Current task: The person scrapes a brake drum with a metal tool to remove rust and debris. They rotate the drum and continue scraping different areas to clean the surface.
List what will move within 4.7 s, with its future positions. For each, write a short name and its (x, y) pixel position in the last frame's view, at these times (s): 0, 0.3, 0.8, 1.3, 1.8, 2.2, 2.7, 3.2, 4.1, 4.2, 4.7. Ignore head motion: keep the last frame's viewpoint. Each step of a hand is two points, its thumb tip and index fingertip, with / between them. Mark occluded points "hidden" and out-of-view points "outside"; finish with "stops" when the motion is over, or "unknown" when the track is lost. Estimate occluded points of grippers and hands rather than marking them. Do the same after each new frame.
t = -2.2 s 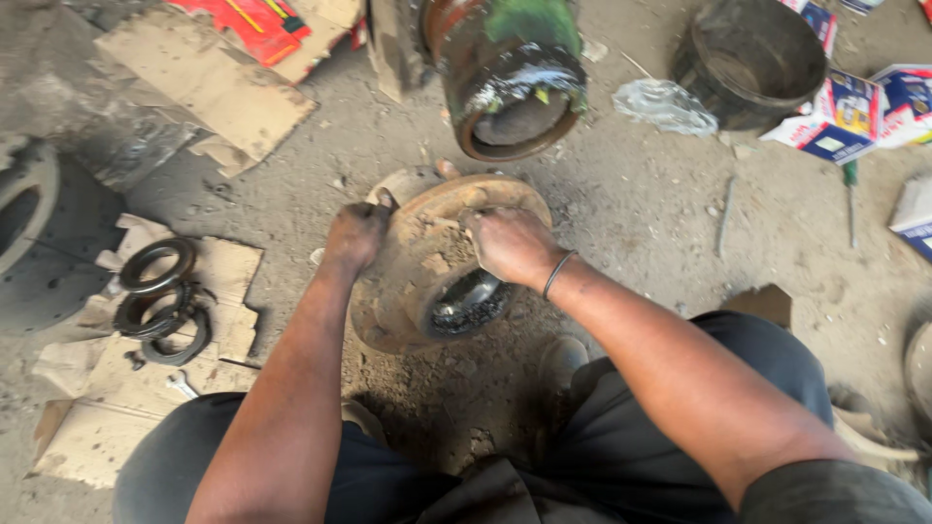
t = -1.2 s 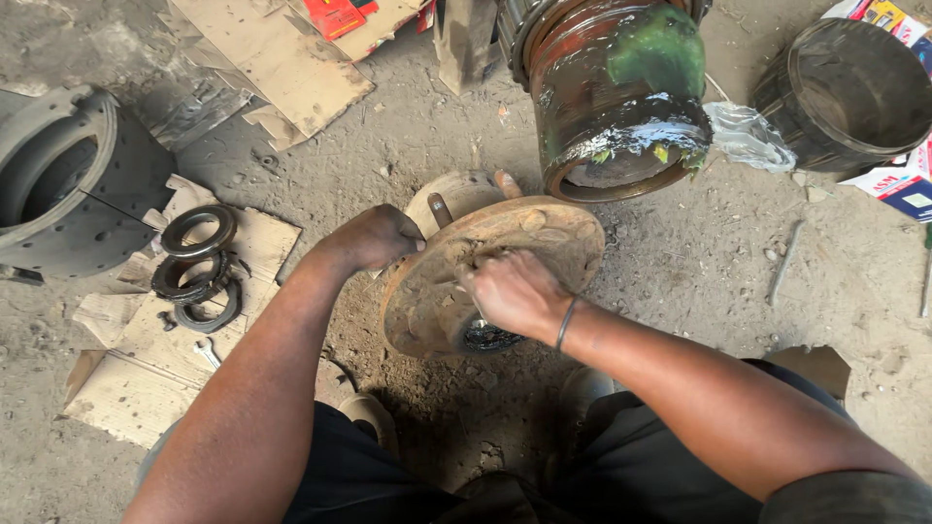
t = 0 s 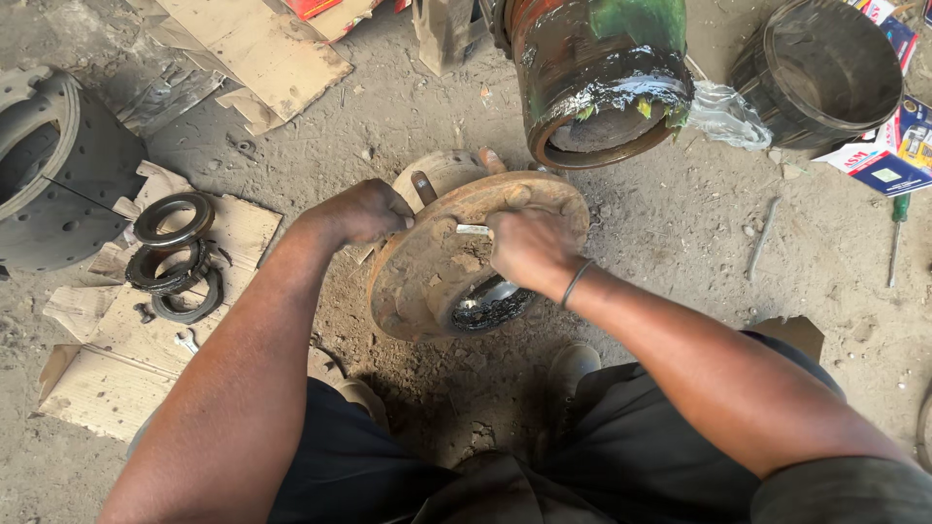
flat metal scraper: (476, 229) (475, 233) (512, 218) (508, 237) (463, 251) (463, 248) (480, 231) (499, 229) (467, 247) (463, 249) (493, 240)
right hand: (517, 233)/(506, 237) (510, 242)/(502, 241) (547, 221)/(549, 229) (525, 241)/(520, 246) (506, 251)/(506, 256) (506, 253)/(506, 239) (513, 250)/(508, 242) (532, 235)/(522, 234) (518, 241)/(520, 233) (511, 258)/(517, 262) (517, 240)/(513, 235)

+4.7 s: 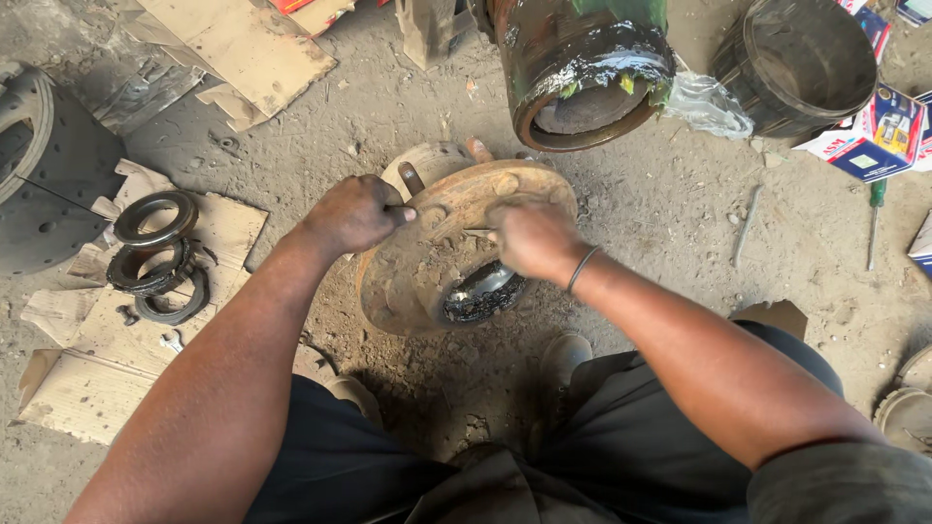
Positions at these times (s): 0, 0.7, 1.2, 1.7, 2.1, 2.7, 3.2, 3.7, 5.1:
flat metal scraper: (482, 233) (480, 243) (522, 230) (451, 289) (524, 234) (535, 234) (529, 232) (519, 225) hidden
right hand: (507, 232)/(502, 228) (503, 251)/(499, 251) (530, 238)/(532, 242) (470, 293)/(474, 308) (519, 234)/(525, 248) (537, 241)/(529, 243) (524, 218)/(522, 231) (521, 240)/(532, 258) (478, 281)/(487, 286)

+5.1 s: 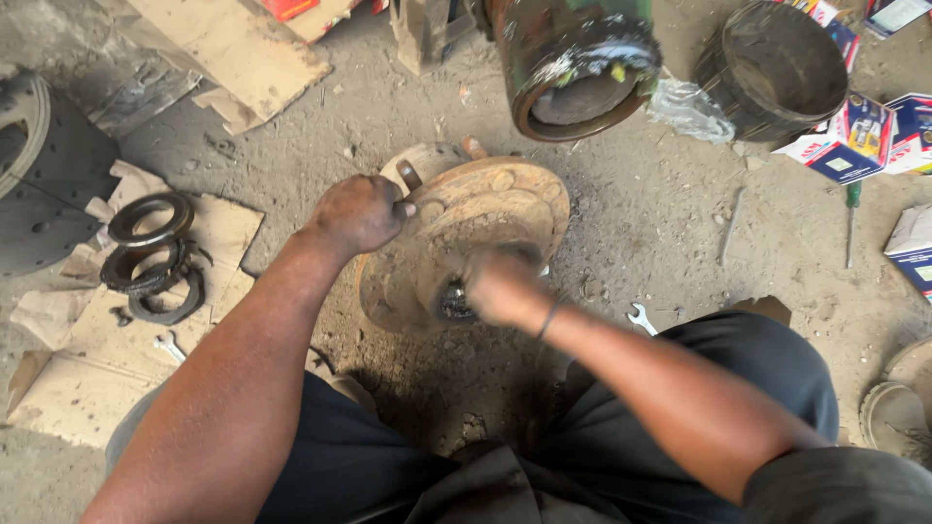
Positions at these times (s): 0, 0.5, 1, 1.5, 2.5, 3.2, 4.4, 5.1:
flat metal scraper: hidden hidden hidden hidden (476, 239) (441, 295) (521, 227) (508, 228)
right hand: (474, 279)/(482, 285) (471, 300)/(473, 298) (491, 278)/(489, 279) (497, 262)/(494, 242) (509, 253)/(501, 251) (480, 306)/(476, 302) (538, 233)/(536, 234) (544, 246)/(545, 228)

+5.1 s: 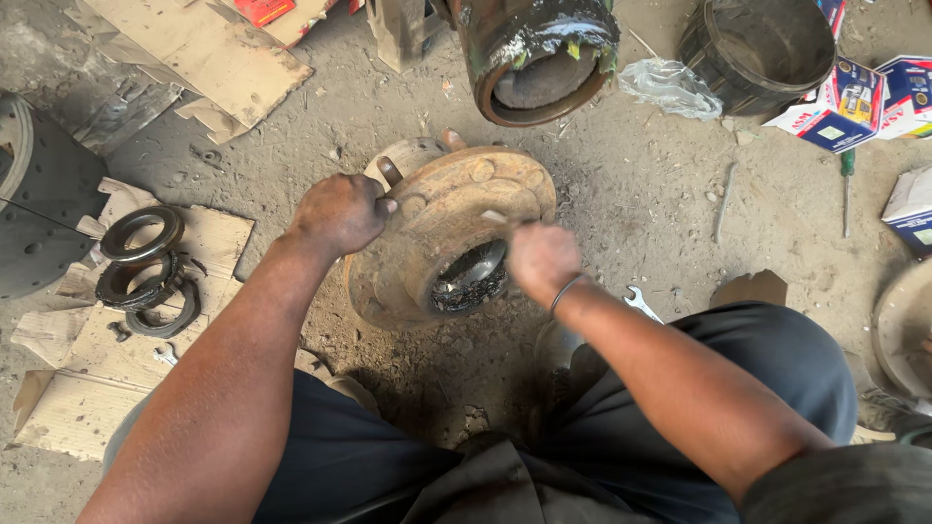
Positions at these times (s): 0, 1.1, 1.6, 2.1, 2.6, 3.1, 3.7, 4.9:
flat metal scraper: (498, 220) (523, 226) (510, 217) (498, 209) (485, 209) (470, 205) (464, 211) (475, 215)
right hand: (536, 235)/(536, 217) (536, 239)/(536, 232) (492, 237)/(496, 255) (499, 229)/(524, 215) (500, 222)/(503, 212) (464, 197)/(485, 203) (463, 208)/(479, 218) (473, 221)/(486, 226)

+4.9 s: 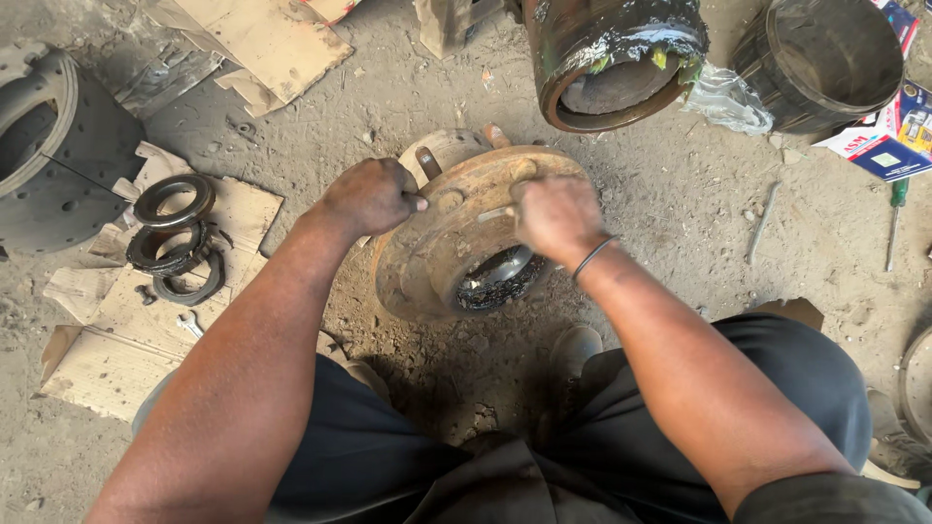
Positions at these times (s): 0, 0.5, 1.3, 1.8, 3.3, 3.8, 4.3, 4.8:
right hand: (503, 218)/(515, 225) (514, 216)/(516, 225) (488, 237)/(514, 241) (493, 244)/(496, 252) (464, 247)/(476, 259) (476, 240)/(470, 224) (469, 234)/(463, 222) (472, 250)/(463, 232)

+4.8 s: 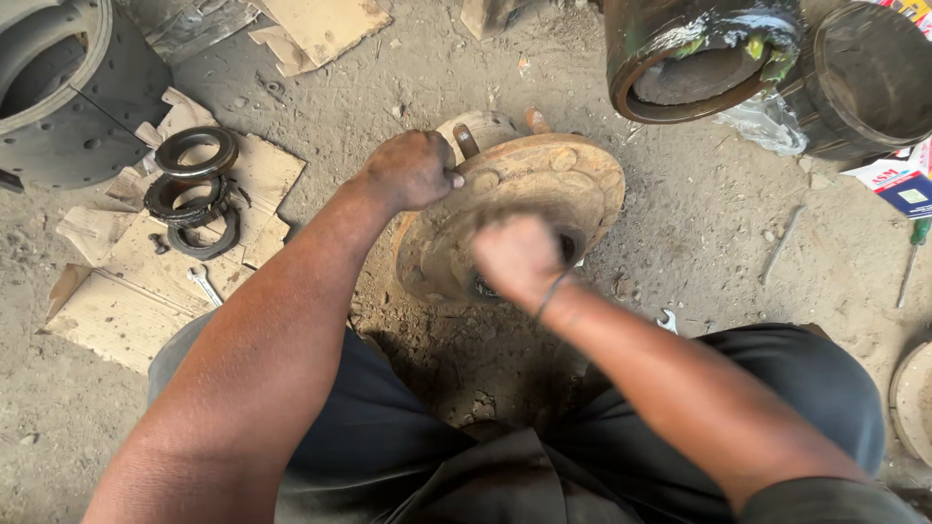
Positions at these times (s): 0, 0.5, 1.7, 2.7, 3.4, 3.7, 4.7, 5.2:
left hand: (465, 188)/(434, 188) (460, 191)/(434, 185) (471, 183)/(453, 165) (453, 185)/(430, 187) (449, 182)/(422, 185) stops
right hand: (492, 236)/(484, 217) (478, 248)/(483, 256) (506, 265)/(508, 268) (544, 234)/(546, 224) (533, 245)/(528, 254) (565, 222)/(572, 221) (575, 228)/(574, 226) (568, 220)/(567, 221)

